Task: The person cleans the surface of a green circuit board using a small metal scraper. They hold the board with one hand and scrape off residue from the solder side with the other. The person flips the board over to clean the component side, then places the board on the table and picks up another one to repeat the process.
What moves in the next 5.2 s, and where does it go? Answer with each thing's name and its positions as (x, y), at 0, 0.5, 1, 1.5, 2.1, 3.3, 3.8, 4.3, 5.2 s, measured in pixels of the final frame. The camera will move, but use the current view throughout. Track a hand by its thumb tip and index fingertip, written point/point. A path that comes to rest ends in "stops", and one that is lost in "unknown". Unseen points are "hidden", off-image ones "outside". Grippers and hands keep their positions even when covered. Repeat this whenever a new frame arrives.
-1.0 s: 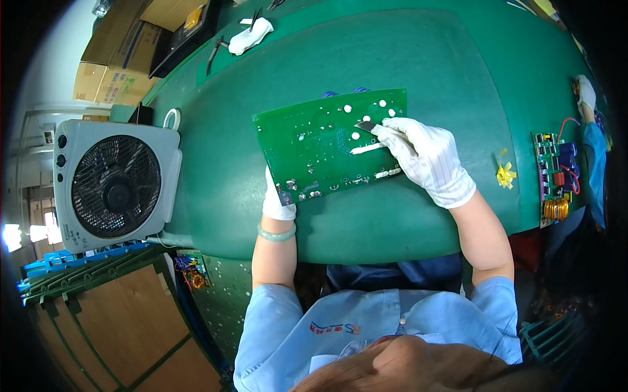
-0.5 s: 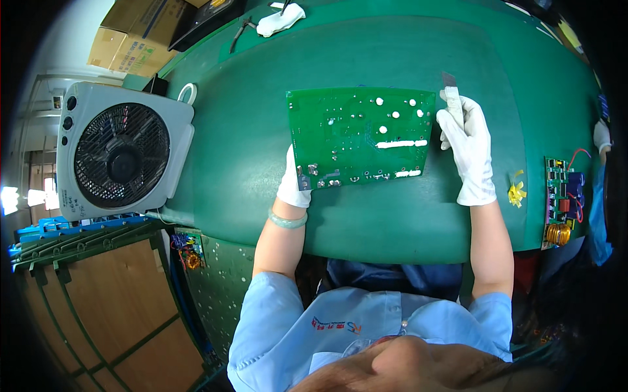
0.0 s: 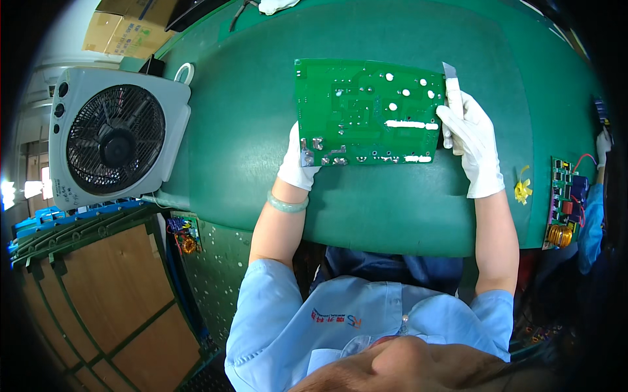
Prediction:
large green circuit board: (369, 112) (386, 111) (391, 103) (390, 99) (391, 104) (389, 111) stops
small metal scraper with white handle: (452, 88) (471, 83) (389, 131) (392, 119) (387, 131) (388, 132) (386, 133) (390, 123) (384, 131)
left hand: (312, 109)/(332, 102) (332, 109)/(353, 104) (345, 105)/(360, 99) (345, 100)/(363, 98) (344, 106)/(358, 103) (338, 113)/(354, 105) (336, 106)/(352, 107) (336, 106)/(355, 106) (339, 115)/(350, 115)
right hand: (439, 106)/(441, 98) (465, 95)/(466, 77) (400, 139)/(394, 117) (407, 121)/(403, 101) (400, 136)/(389, 115) (404, 140)/(392, 118) (405, 143)/(391, 118) (405, 135)/(398, 112) (409, 142)/(390, 117)

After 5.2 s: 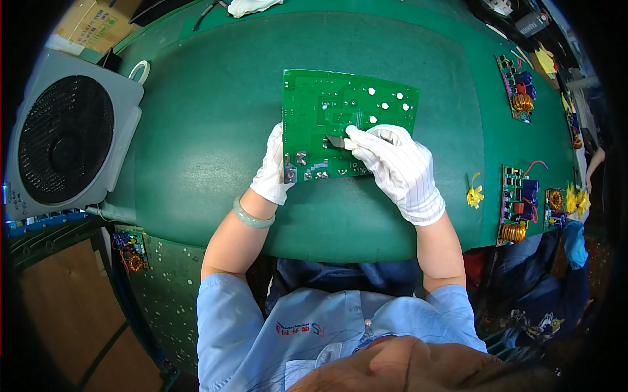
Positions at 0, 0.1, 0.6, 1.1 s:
large green circuit board: (346, 125) (346, 125) (346, 126) (332, 122)
small metal scraper with white handle: (346, 143) (346, 143) (368, 127) (472, 89)
left hand: (298, 125)/(309, 125) (299, 126)/(311, 124) (297, 121)/(312, 121) (301, 139)/(299, 147)
right hand: (370, 154)/(356, 129) (370, 154)/(356, 130) (375, 138)/(376, 114) (480, 102)/(467, 90)

